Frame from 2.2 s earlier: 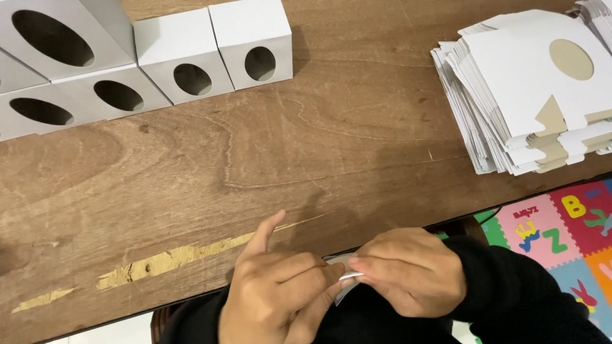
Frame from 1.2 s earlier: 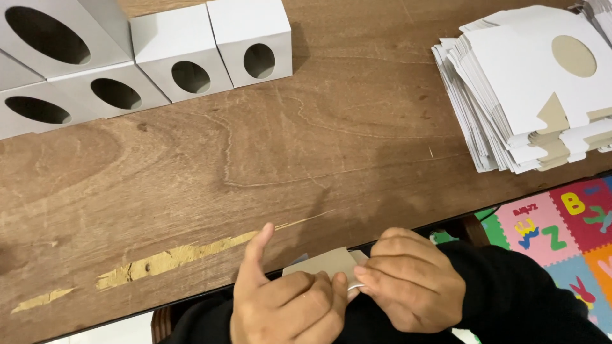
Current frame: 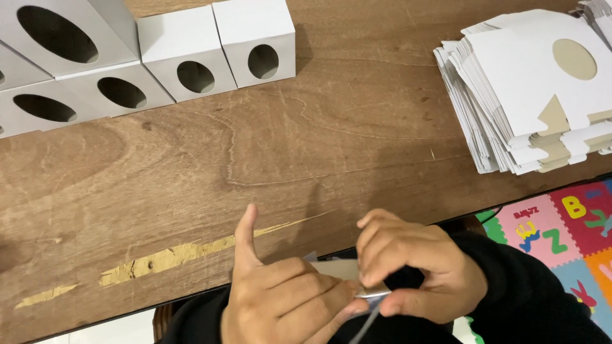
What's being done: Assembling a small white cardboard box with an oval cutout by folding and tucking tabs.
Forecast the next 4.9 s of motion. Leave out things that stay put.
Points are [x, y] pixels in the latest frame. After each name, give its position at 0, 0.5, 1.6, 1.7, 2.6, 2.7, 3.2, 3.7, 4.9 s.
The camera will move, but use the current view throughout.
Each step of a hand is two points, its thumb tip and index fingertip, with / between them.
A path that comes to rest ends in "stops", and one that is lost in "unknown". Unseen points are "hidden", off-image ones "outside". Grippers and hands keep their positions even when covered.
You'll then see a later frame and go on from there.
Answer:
white cardboard box blank with tan flaps: [350, 278] [357, 274] [354, 270] [353, 271] [364, 284] [366, 282] [357, 266] [363, 283] [353, 241]
left hand: [365, 292]/[354, 295] [349, 284]/[344, 275] [365, 273]/[351, 284] [362, 277]/[350, 291] [359, 327]/[354, 268] [352, 298]/[350, 271] [358, 296]/[365, 292] [369, 332]/[374, 319] [311, 240]/[301, 263]
right hand: [379, 311]/[366, 284] [386, 273]/[374, 260] [366, 276]/[370, 271] [368, 282]/[372, 279] [395, 270]/[393, 257] [400, 270]/[398, 258] [382, 296]/[377, 286] [385, 330]/[381, 313] [405, 223]/[401, 223]

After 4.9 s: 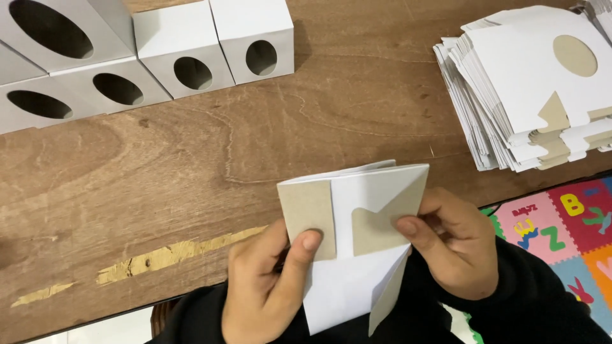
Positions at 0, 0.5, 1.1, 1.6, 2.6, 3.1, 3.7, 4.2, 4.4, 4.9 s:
white cardboard box blank with tan flaps: [352, 239] [359, 240] [360, 236] [360, 236] [341, 193] [335, 208] [364, 267] [356, 268] [359, 263] [362, 282]
left hand: [310, 238]/[300, 261] [315, 244]/[316, 235] [323, 251]/[320, 241] [324, 258]/[317, 248] [297, 249]/[278, 201] [324, 319]/[290, 263] [341, 296]/[305, 288] [360, 283]/[322, 243] [351, 259]/[355, 250] [362, 280]/[365, 270]
right hand: [404, 221]/[400, 221] [406, 232]/[420, 247] [400, 228]/[390, 234] [396, 229]/[395, 240] [416, 233]/[425, 243] [417, 261]/[414, 254] [420, 269]/[409, 224] [401, 253]/[401, 240] [389, 253]/[386, 234] [380, 274]/[389, 267]

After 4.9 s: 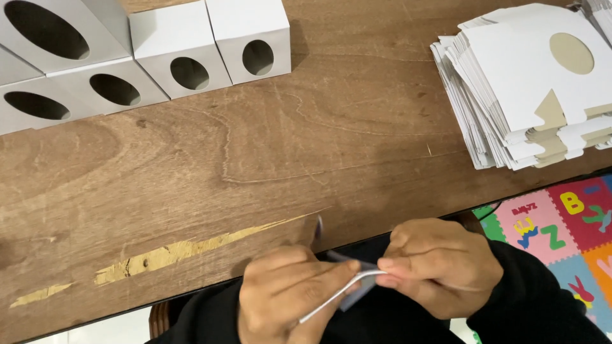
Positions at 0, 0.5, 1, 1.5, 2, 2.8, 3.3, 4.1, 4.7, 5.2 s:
white cardboard box blank with tan flaps: [356, 282] [366, 297] [348, 276] [291, 236] [322, 202] [345, 221] [356, 244] [357, 270] [363, 283] [361, 287]
left hand: [355, 280]/[358, 270] [371, 291]/[364, 284] [317, 287]/[339, 248] [166, 218]/[216, 190] [235, 245]/[227, 222] [344, 330]/[301, 264] [349, 303]/[274, 294] [345, 268]/[348, 250] [351, 268]/[355, 272] [344, 273]/[352, 267]
right hand: [375, 275]/[382, 267] [383, 292]/[398, 284] [383, 259]/[372, 248] [373, 244]/[354, 215] [425, 240]/[422, 235] [428, 289]/[452, 261] [421, 270]/[419, 239] [380, 262]/[374, 246] [373, 279]/[379, 279] [374, 280]/[373, 271]

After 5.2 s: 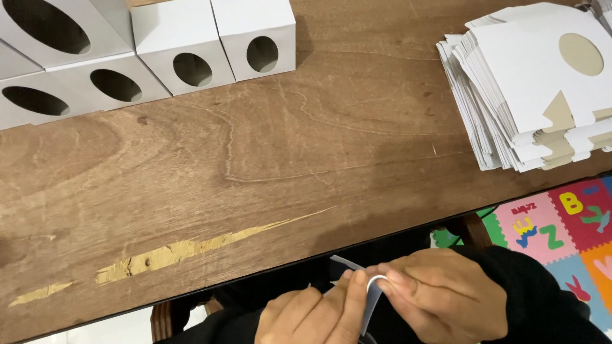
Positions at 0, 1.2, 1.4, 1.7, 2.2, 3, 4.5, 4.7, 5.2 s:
white cardboard box blank with tan flaps: [371, 289] [372, 303] [373, 300] [365, 283] [366, 289] [388, 289] [383, 280] [389, 277] [371, 282]
left hand: [355, 275]/[363, 269] [366, 290]/[370, 274] [362, 284]/[369, 261] [355, 262]/[355, 253] [354, 271]/[352, 264] [365, 295]/[368, 269] [371, 290]/[371, 263] [371, 281]/[376, 260] [350, 269]/[365, 273]
right hand: [383, 282]/[383, 273] [388, 286]/[381, 264] [379, 272]/[368, 256] [363, 262]/[370, 257] [385, 277]/[381, 260] [391, 279]/[383, 263] [391, 263]/[388, 250] [387, 277]/[390, 251] [372, 261]/[371, 255]

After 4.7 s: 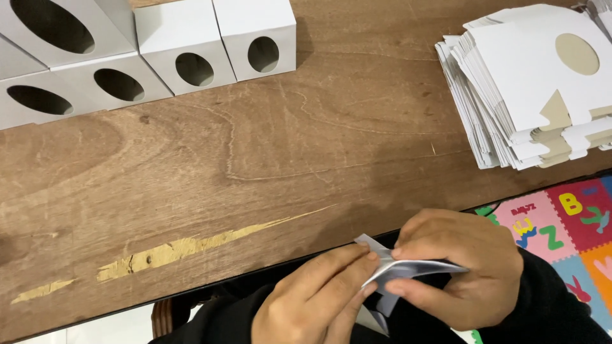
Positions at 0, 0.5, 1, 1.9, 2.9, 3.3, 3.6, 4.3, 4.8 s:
white cardboard box blank with tan flaps: [388, 273] [370, 279] [367, 284] [332, 238] [327, 261] [383, 205] [356, 185] [372, 208] [388, 244]
left hand: [370, 278]/[374, 257] [349, 266]/[364, 270] [360, 266]/[361, 276] [234, 216]/[235, 210] [244, 238]/[288, 232] [354, 282]/[321, 247] [342, 258]/[285, 205] [360, 320]/[315, 262] [325, 280]/[320, 285]
right hand: [386, 273]/[389, 248] [371, 259]/[371, 253] [372, 264]/[373, 260] [397, 254]/[403, 214] [391, 260]/[392, 227] [446, 219]/[474, 187] [421, 228]/[441, 167] [437, 247]/[413, 233] [433, 264]/[435, 242]

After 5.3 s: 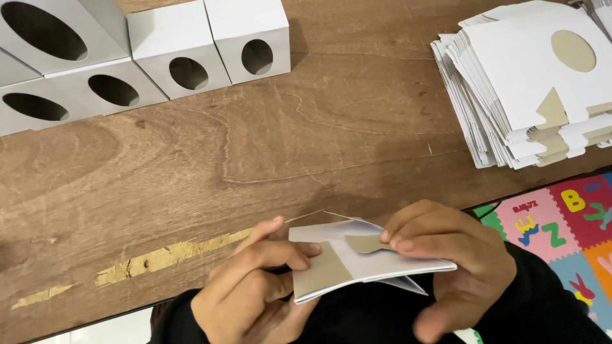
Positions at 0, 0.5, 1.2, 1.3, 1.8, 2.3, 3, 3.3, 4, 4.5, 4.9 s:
white cardboard box blank with tan flaps: [363, 262] [365, 273] [353, 260] [360, 276] [368, 292] [363, 265] [373, 299] [367, 292] [366, 285] [363, 269] [359, 261]
left hand: [322, 278]/[293, 300] [355, 284]/[355, 254] [343, 253]/[337, 240] [346, 265]/[345, 254] [362, 289]/[345, 279] [355, 265]/[321, 275] [355, 305]/[338, 306] [347, 286]/[340, 291] [348, 277]/[346, 269] [346, 266]/[337, 275] [345, 257]/[330, 251]
right hand: [426, 307]/[401, 249] [390, 281]/[385, 239] [356, 244]/[354, 223] [366, 254]/[357, 233] [375, 278]/[353, 254] [363, 254]/[352, 235] [382, 288]/[348, 265] [369, 275]/[343, 252] [372, 280]/[351, 260] [360, 254]/[347, 240] [357, 253]/[357, 243]

